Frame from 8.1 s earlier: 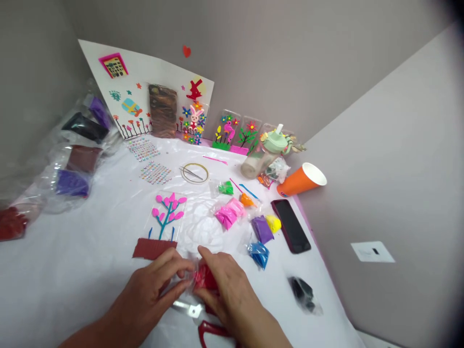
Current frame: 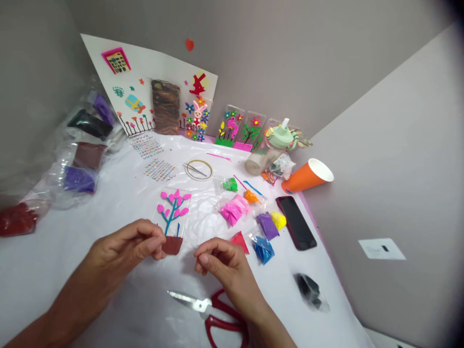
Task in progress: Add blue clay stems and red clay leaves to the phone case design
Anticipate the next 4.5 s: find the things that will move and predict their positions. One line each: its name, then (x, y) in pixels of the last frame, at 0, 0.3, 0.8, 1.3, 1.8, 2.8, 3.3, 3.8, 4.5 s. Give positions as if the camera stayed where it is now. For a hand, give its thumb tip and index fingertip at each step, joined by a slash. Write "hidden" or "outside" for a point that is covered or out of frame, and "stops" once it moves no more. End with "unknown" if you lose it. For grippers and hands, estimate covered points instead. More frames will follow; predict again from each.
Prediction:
left hand: (163, 237)/(160, 245) (153, 221)/(149, 223) (157, 219)/(158, 223) (159, 219)/(157, 224) (159, 221)/(157, 224) (150, 218)/(155, 211) (140, 238)/(161, 222) (142, 233)/(159, 218) (144, 229)/(161, 218)

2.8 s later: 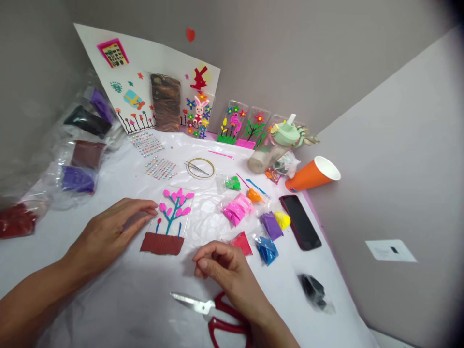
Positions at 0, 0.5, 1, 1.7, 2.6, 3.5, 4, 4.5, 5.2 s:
small roll of red clay: (196, 261) (197, 260) (197, 260) (196, 262) (198, 259) (187, 303) (191, 268) stops
red clay leaf: hidden hidden hidden hidden hidden hidden (153, 239) (149, 230) (143, 218)
left hand: (151, 219)/(156, 211) (141, 239)/(163, 223) (143, 234)/(160, 218) (145, 230)/(162, 218) (177, 268)/(181, 254) (169, 251)/(170, 251) (154, 242)/(153, 233) (128, 225)/(124, 241) (147, 222)/(144, 218)
right hand: (196, 260)/(194, 265) (196, 260)/(194, 266) (197, 260)/(194, 265) (196, 259)/(193, 264) (195, 258)/(198, 261) (184, 294)/(186, 294) (191, 267)/(191, 272) stops

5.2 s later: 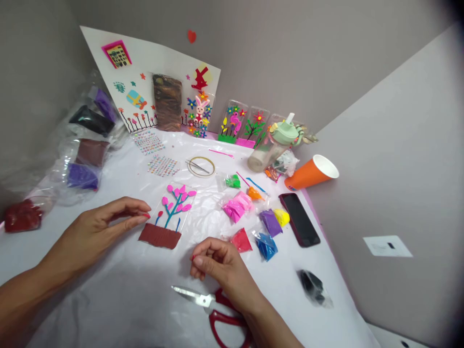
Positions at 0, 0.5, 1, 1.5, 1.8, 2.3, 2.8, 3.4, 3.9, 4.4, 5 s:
small roll of red clay: (193, 258) (193, 258) (193, 258) (193, 258) (193, 259) (194, 258) (188, 259) (169, 241) (163, 236) (162, 238) (176, 253)
red clay leaf: (146, 214) (155, 217) stops
left hand: (150, 217)/(147, 214) (154, 217)/(156, 219) (155, 218)/(157, 218) (151, 217)/(154, 217) (150, 221)/(155, 219) (181, 261)/(188, 250) (185, 258)/(189, 262) (168, 241)/(175, 240) (169, 239)/(168, 233) (168, 239)/(170, 239) (179, 256)/(184, 247)
right hand: (192, 258)/(193, 261) (192, 256)/(192, 263) (192, 257)/(192, 262) (192, 257)/(192, 263) (192, 257)/(192, 263) (191, 257)/(193, 260) (187, 260)/(186, 263) (194, 257)/(189, 258) (195, 256)/(193, 257) (195, 252)/(193, 252) (183, 255)/(185, 249)

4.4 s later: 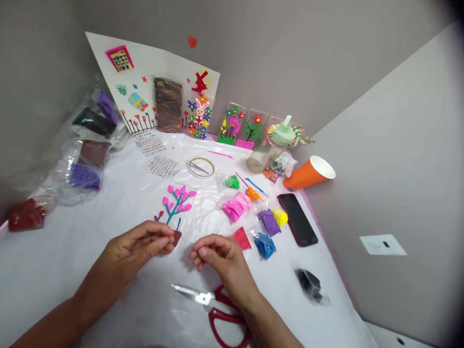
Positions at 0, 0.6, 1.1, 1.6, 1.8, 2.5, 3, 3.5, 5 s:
small roll of red clay: (162, 237) (177, 251) (169, 248) (147, 234) (143, 227) hidden hidden hidden hidden
red clay leaf: hidden hidden hidden (136, 282) (162, 221) (178, 214) (183, 209) (181, 211) (177, 214)
left hand: (168, 237)/(170, 238) (180, 253)/(184, 245) (167, 251)/(171, 251) (151, 232)/(151, 237) (141, 224)/(148, 227) (149, 227)/(153, 238) (156, 235)/(161, 251) (168, 244)/(173, 263) (175, 267)/(173, 280)
right hand: (195, 249)/(193, 250) (183, 252)/(186, 247) (162, 250)/(174, 250) (143, 281)/(144, 271) (167, 228)/(165, 222) (181, 214)/(184, 220) (184, 209)/(184, 217) (182, 210)/(183, 216) (182, 217)/(174, 216)

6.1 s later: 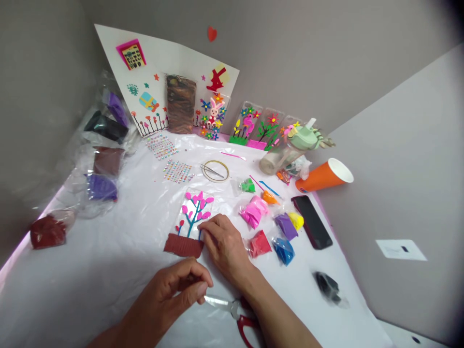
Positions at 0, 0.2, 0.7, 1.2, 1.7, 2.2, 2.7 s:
small roll of red clay: hidden hidden hidden hidden (185, 256) (187, 265) (203, 245)
left hand: (207, 282)/(206, 291) (207, 283)/(206, 293) (208, 288)/(207, 293) (204, 275)/(199, 287) (187, 256)/(185, 254) (187, 253)/(179, 280) (180, 252)/(184, 270)
right hand: (206, 230)/(196, 231) (207, 230)/(197, 230) (207, 232)/(197, 232) (212, 229)/(201, 226) (211, 238)/(201, 234) (181, 284)/(187, 275) (201, 243)/(201, 247)

